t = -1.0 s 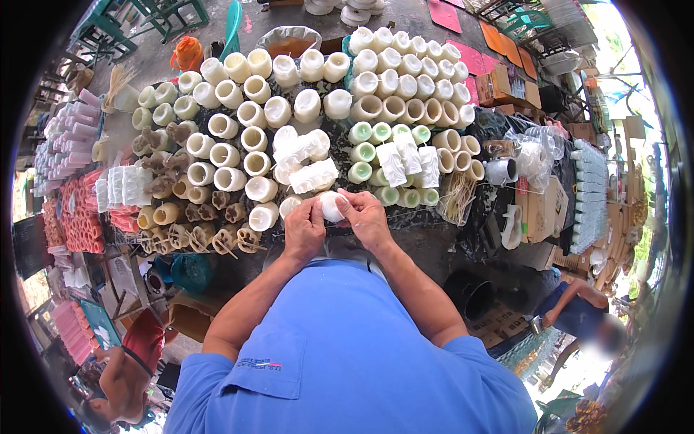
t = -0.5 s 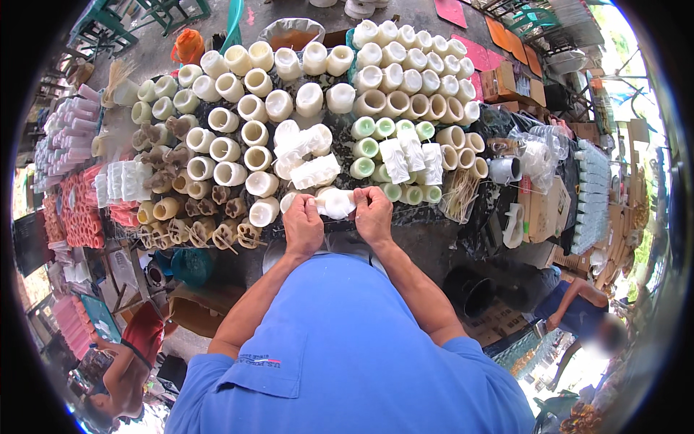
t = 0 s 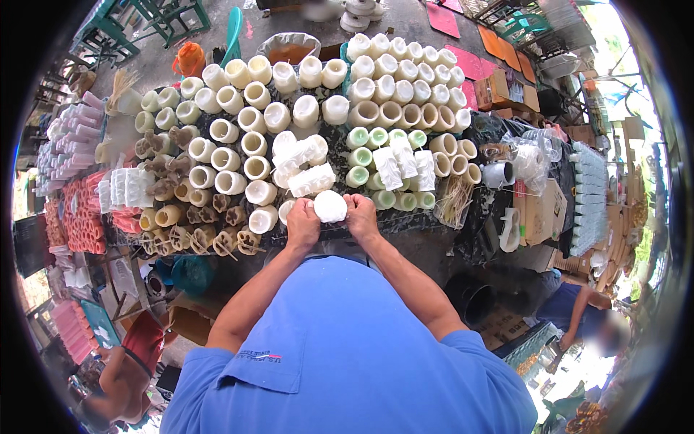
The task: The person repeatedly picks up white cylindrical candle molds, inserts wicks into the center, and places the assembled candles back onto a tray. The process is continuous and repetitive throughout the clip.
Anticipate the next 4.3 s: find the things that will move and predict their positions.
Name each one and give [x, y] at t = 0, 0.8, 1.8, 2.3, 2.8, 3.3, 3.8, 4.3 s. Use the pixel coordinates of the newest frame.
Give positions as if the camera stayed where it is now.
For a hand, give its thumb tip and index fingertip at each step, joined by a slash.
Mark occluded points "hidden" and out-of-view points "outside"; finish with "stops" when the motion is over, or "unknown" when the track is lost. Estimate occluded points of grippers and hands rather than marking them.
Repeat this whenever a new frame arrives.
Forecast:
white flexible candle mold: [330, 206] [347, 210] [333, 195] [320, 175] [321, 176] [334, 172] [325, 192] [312, 203]
left hand: [310, 202]/[312, 206] [344, 233]/[333, 192] [330, 208]/[330, 179] [293, 144]/[308, 145] [302, 154]/[313, 160] [309, 171]/[311, 161] [324, 219]/[305, 169] [316, 235]/[291, 180]
right hand: [345, 195]/[344, 207] [365, 205]/[362, 208] [349, 194]/[342, 180] [347, 156]/[339, 164] [345, 158]/[330, 159] [346, 152]/[332, 158] [337, 172]/[334, 167] [311, 242]/[329, 169]

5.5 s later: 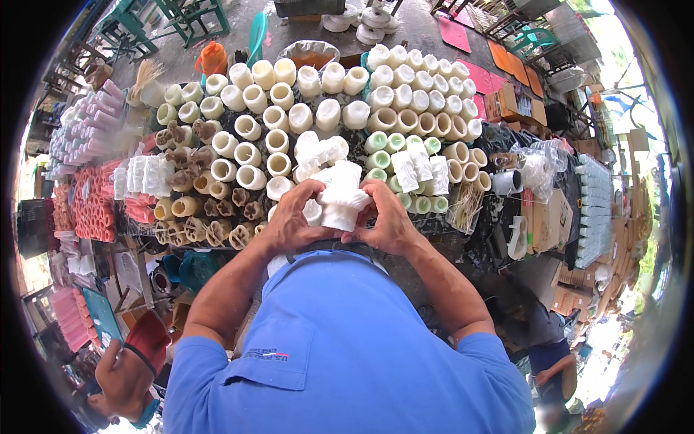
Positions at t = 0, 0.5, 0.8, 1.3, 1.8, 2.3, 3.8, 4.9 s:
white flexible candle mold: [343, 207] [353, 190] [357, 189] [344, 189] [347, 180] [351, 198] [353, 213] [427, 224]
white sculpted candle: [345, 176] [366, 159] [363, 154] [343, 152] [351, 144] [353, 161] hidden [374, 162]
left hand: [334, 230]/[324, 194] [343, 214]/[331, 185] [350, 212]/[335, 183] [344, 214]/[331, 174] [336, 198]/[322, 186] [340, 214]/[339, 180] [343, 206]/[347, 188] [383, 171]/[370, 168]
right hand: [342, 239]/[356, 190] [349, 220]/[369, 195] [353, 217]/[375, 188] [349, 214]/[367, 191] [341, 201]/[363, 172] [349, 222]/[370, 184] [371, 215]/[361, 192] [425, 224]/[435, 210]

